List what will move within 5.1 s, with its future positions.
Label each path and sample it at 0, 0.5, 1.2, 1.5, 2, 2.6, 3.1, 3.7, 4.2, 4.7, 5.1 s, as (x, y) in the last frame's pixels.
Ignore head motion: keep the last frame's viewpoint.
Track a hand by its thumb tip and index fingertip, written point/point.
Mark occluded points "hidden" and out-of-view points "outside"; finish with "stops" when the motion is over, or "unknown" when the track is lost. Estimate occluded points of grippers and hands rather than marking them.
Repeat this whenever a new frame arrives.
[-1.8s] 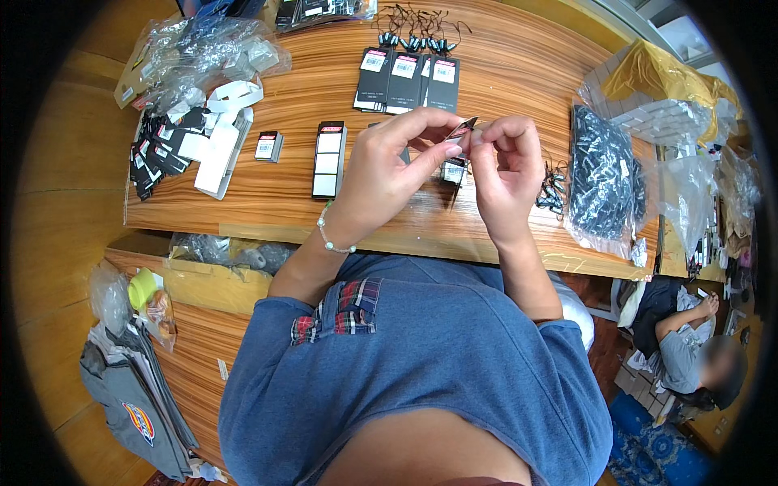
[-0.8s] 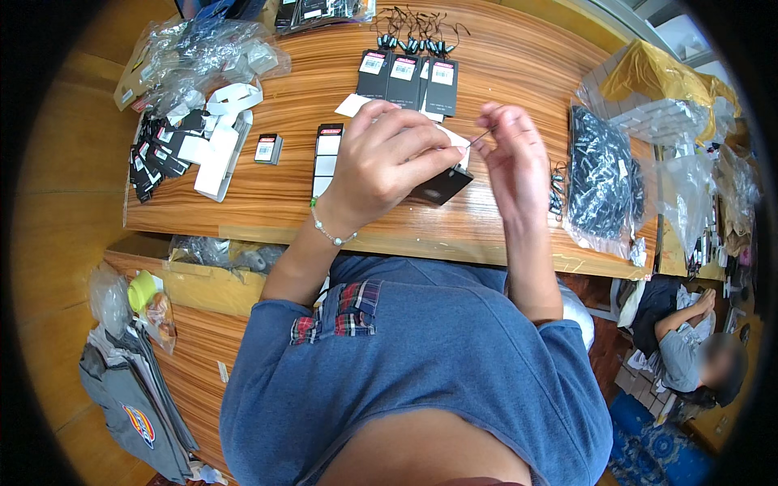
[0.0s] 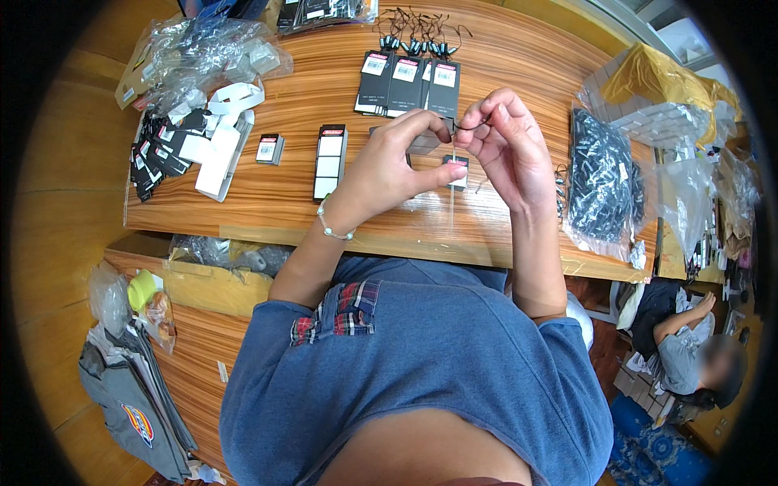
black hang tag: (452, 182) (436, 150) (458, 163) (444, 170) (441, 176) (435, 188) (441, 182) (443, 183) (439, 180) (449, 182) (450, 186)
black string with seal: (463, 129) (481, 117) (457, 133) (454, 141) (451, 152) (450, 162) (458, 154) (459, 157) (465, 149) (513, 111) (512, 118)
narrow black and white tag: (451, 199) hidden hidden hidden hidden hidden hidden hidden hidden hidden (419, 223)
left hand: (461, 167)/(444, 139) (446, 157)/(435, 146) (444, 137)/(441, 132) (442, 134)/(445, 130) (445, 140)/(447, 142) (448, 149)/(451, 154) (450, 137)/(455, 138) (451, 143)/(454, 141) (457, 153)/(466, 141) (460, 156)/(461, 112) (461, 165)/(468, 133)
right hand: (507, 107)/(491, 108) (549, 102)/(533, 94) (491, 130)/(493, 108) (471, 144)/(480, 126) (464, 154)/(475, 138) (461, 169)/(469, 155) (476, 158)/(478, 146) (472, 161)/(480, 154) (483, 150)/(484, 139) (509, 115)/(494, 111) (542, 87)/(521, 93)

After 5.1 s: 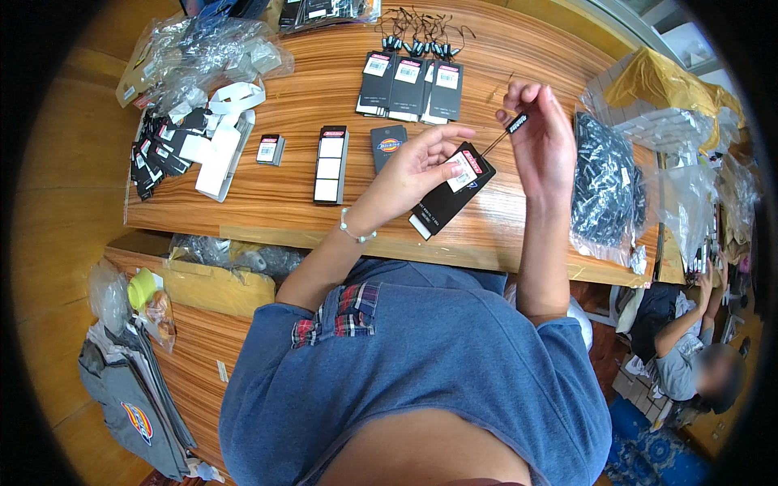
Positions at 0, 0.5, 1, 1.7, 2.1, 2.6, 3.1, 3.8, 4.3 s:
black hang tag: (452, 190) (410, 80) stops
black string with seal: (517, 123) (441, 15) (419, 42) (415, 46) hidden hidden hidden hidden hidden
black hang tag: (388, 146) (388, 146) (388, 146) (390, 156) (398, 167) (469, 193) (473, 206) (502, 215) (500, 210)
small barcode tag: hidden (454, 175) (454, 175) (454, 175) (462, 175) (453, 178) (460, 190) (506, 203) (505, 202)
black string with seal: hidden hidden hidden hidden hidden hidden (556, 187) (548, 178) (507, 164)
left hand: (464, 168)/(471, 136) (413, 61)/(411, 42) (409, 71)/(403, 50) (384, 160)/(375, 122) (388, 150)/(387, 126) (446, 180)/(448, 150) (452, 190)/(456, 165) (499, 200)/(508, 186) (502, 200)/(509, 192)
right hand: (547, 91)/(527, 97) outside outside (462, 150)/(467, 137) (462, 175)/(468, 165) (552, 160)/(549, 159) (563, 187)/(568, 182) (548, 175)/(554, 148) (518, 161)/(520, 152)

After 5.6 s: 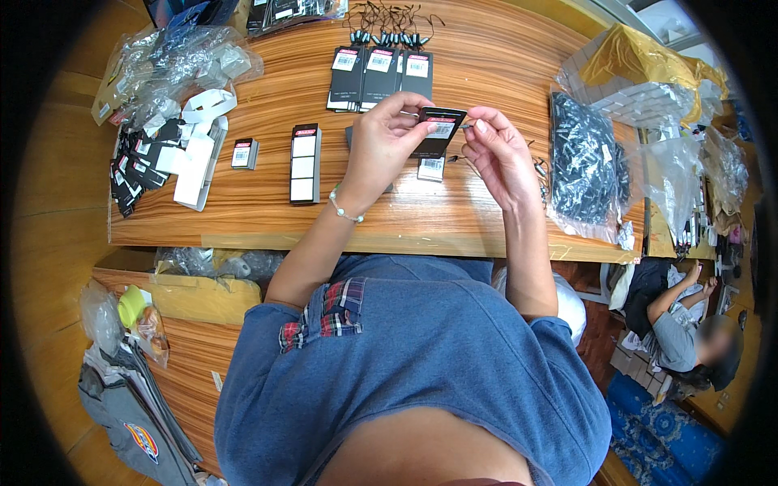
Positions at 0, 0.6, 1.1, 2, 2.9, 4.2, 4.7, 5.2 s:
black hang tag: (435, 134) (430, 134) (423, 134) (412, 135) (422, 128) (434, 151) (464, 147) (422, 160)
small barcode tag: (440, 126) (437, 123) (426, 122) (416, 126) (427, 118) (435, 138) hidden hidden
black string with seal: (456, 158) (447, 162) (455, 159) (456, 158) (438, 152) (437, 134) (496, 109) (445, 151)
left hand: (434, 125)/(431, 107) (431, 121)/(428, 106) (423, 125)/(414, 107) (414, 129)/(404, 109) (421, 128)/(421, 117) (417, 136)/(425, 107) (306, 159)/(297, 123) (302, 156)/(291, 123)
right hand: (478, 125)/(472, 111) (459, 120)/(457, 111) (492, 107)/(492, 85) (468, 117)/(467, 116) (436, 123)/(445, 112) (530, 89)/(524, 81) (511, 105)/(505, 85) (463, 121)/(457, 104)

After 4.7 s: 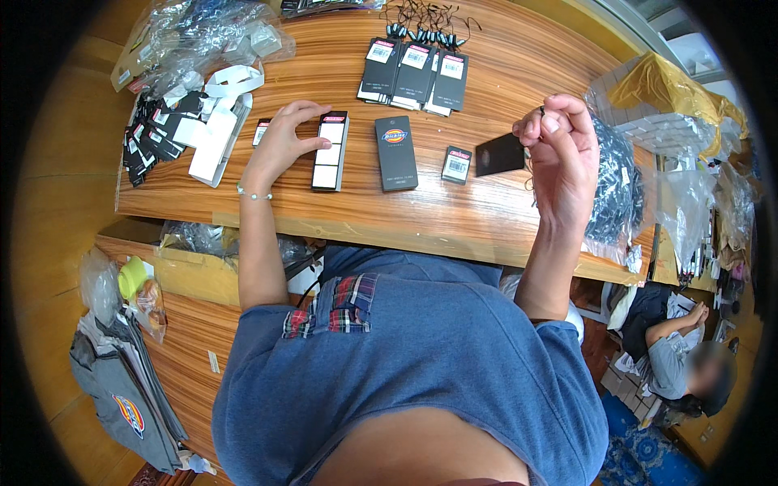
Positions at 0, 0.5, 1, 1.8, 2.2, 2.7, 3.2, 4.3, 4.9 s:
black hang tag: (500, 154) (459, 162) (455, 175) (467, 171) (448, 184) (464, 192) (453, 189) (446, 155) (464, 167)
black string with seal: (535, 122) (483, 156) (475, 170) (485, 139) (488, 139) (491, 138) (494, 137) (460, 143) (453, 126)
narrow black and white tag: (328, 151) (327, 149) (318, 143) (443, 160) (466, 135) (480, 129) (463, 151) (423, 181) hidden
left hand: (331, 146)/(325, 108) (327, 142)/(320, 108) (318, 116)/(312, 99) (455, 139)/(458, 116) (457, 140)/(464, 116) (457, 144)/(475, 133) (451, 158)/(464, 151) (453, 144)/(449, 130) (450, 138)/(450, 118)
right hand: (551, 120)/(547, 99) (505, 129)/(500, 111) (500, 138)/(495, 119) (481, 138)/(491, 116) (480, 137)/(493, 117) (484, 132)/(489, 107) (539, 102)/(529, 103) (566, 101)/(554, 94) (490, 134)/(487, 113)

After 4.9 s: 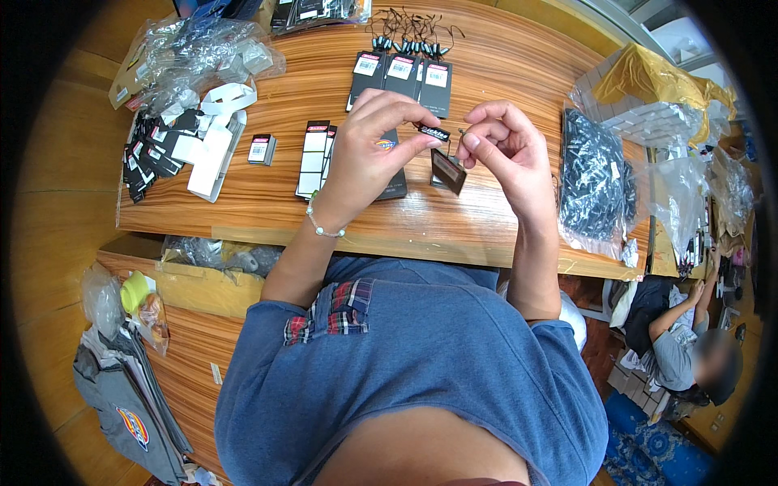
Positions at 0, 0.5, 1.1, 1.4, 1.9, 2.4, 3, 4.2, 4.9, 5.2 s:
black hang tag: (447, 171) (442, 167) (430, 184) (424, 188) (466, 198) (453, 171) (366, 85) (375, 89) (369, 79) (369, 79)
small barcode tag: hidden hidden hidden hidden hidden (455, 147) (367, 65) (376, 72) (372, 65) (372, 65)
black string with seal: (434, 132) (438, 136) (440, 155) (440, 155) (496, 119) (484, 91) (381, 38) (385, 46) (375, 41) hidden
left hand: (433, 144)/(431, 125) (435, 146)/(435, 129) (435, 164)/(439, 148) (437, 163)/(441, 150) (457, 171)/(456, 131) (452, 148)/(456, 118) (371, 66)/(372, 49) (368, 93)/(355, 71) (387, 156)/(375, 119) (378, 160)/(372, 125)
right hand: (470, 137)/(466, 118) (464, 147)/(473, 130) (455, 160)/(461, 147) (452, 157)/(451, 145) (493, 124)/(485, 115) (500, 75)/(489, 73) outside outside (440, 61)/(436, 62) (455, 173)/(462, 152)

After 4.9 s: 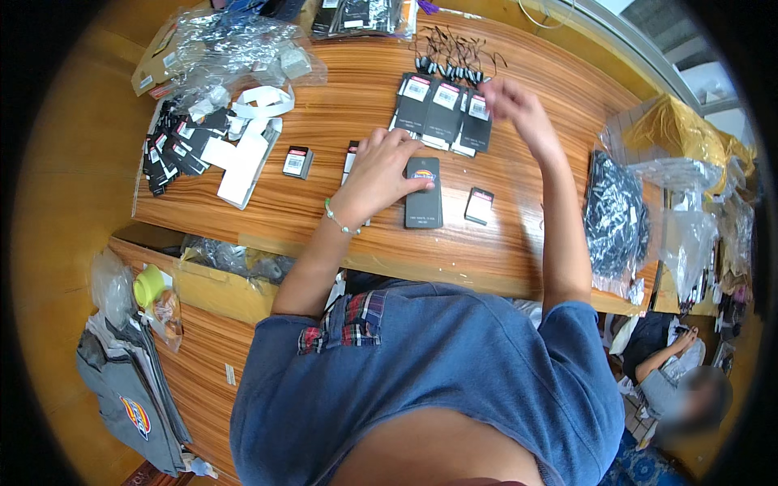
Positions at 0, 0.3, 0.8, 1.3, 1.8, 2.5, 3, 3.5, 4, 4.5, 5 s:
black hang tag: (423, 192) (427, 194) (423, 182) (486, 226) (492, 234) (534, 243) (514, 254) (518, 207) (517, 205) (514, 202) (521, 199)
small barcode tag: (479, 205) (479, 205) (489, 199) (473, 208) (477, 214) (533, 235) (512, 244) (514, 192) (514, 188) stops
black string with seal: hidden hidden hidden hidden (567, 221) (551, 221) (532, 216) (539, 187) (515, 189) (513, 185) (506, 219)
left hand: (426, 185)/(417, 145) (416, 186)/(412, 150) (412, 164)/(403, 135) (463, 197)/(470, 175) (466, 203)/(473, 184) (529, 225)/(538, 222) (510, 231)/(519, 226) (504, 183)/(508, 166) (503, 182)/(505, 170) (504, 182)/(503, 175) (504, 188)/(507, 179)
right hand: (487, 95)/(481, 94) (486, 206)/(495, 185) (489, 199)/(495, 188) (516, 197)/(522, 187) (573, 225)/(577, 223) (556, 224)/(555, 210) (592, 214)/(598, 194) (539, 191)/(540, 192) (519, 189)/(523, 195) (516, 187)/(518, 192) (509, 186)/(514, 187)

